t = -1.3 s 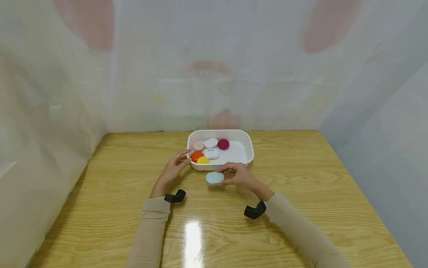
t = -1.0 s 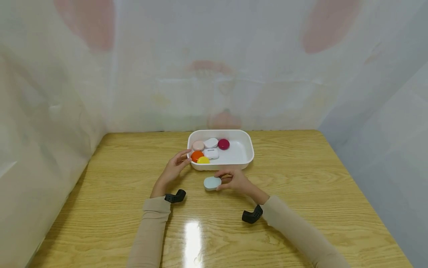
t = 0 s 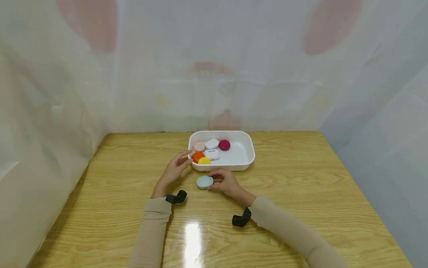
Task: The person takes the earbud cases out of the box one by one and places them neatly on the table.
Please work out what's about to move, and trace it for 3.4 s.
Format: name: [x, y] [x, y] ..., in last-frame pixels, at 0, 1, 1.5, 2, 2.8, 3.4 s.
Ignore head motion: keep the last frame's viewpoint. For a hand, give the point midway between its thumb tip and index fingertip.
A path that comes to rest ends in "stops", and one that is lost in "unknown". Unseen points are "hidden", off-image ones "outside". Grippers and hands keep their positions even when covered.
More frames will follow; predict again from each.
right hand: [207, 183] [216, 165] [217, 156] [216, 151] [214, 155] [213, 156]

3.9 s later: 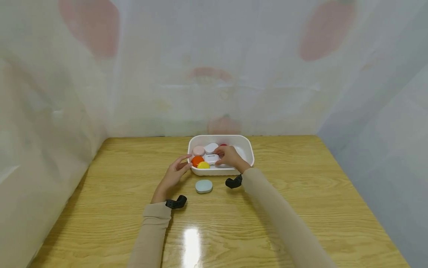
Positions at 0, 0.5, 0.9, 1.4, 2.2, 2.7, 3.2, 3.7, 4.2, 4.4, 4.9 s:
white rectangular earbud case: [211, 159] [212, 157] [212, 154] [212, 156] [217, 165] [220, 175] [224, 182] [226, 185] stops
right hand: [213, 160] [215, 158] [215, 155] [216, 156] [220, 166] [224, 176] [228, 183] [229, 186] stops

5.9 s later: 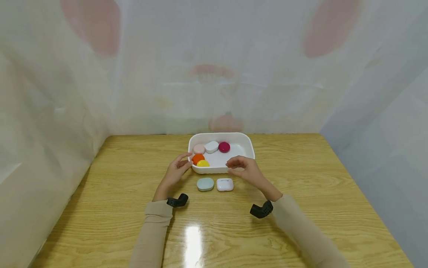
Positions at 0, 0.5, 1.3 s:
right hand: [227, 168] [220, 158] [217, 145]

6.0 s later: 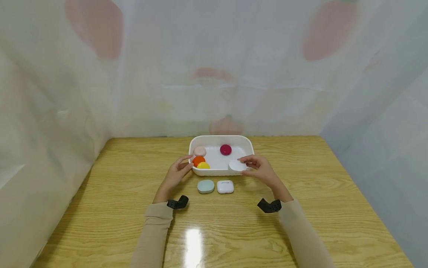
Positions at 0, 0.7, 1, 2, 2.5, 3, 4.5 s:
white oval earbud case: [237, 165] [246, 182] [245, 183] stops
right hand: [240, 168] [250, 184] [247, 183] [247, 179] [242, 173] [231, 165] [206, 165]

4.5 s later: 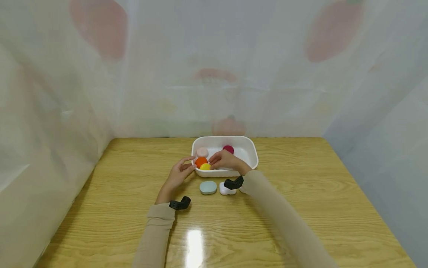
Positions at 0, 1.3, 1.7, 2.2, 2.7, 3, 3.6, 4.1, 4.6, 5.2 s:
yellow round earbud case: [206, 167] [207, 163] [207, 160] [209, 166] [209, 182] [210, 190] [210, 204] stops
right hand: [208, 166] [208, 161] [209, 157] [212, 165] [211, 179] [212, 187] [212, 202] [212, 204] [215, 200] [213, 174]

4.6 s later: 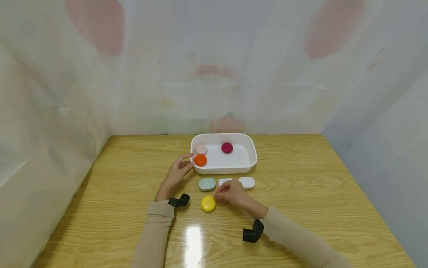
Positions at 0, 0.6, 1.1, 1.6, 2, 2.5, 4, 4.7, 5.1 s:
orange round earbud case: [201, 160] [201, 160] [201, 160] [201, 160] [201, 160] [201, 160] [203, 154] [212, 158] [215, 166]
right hand: [214, 197] [213, 171] [205, 158] [203, 154] [202, 157] [201, 161] [200, 155] [211, 160] [214, 168]

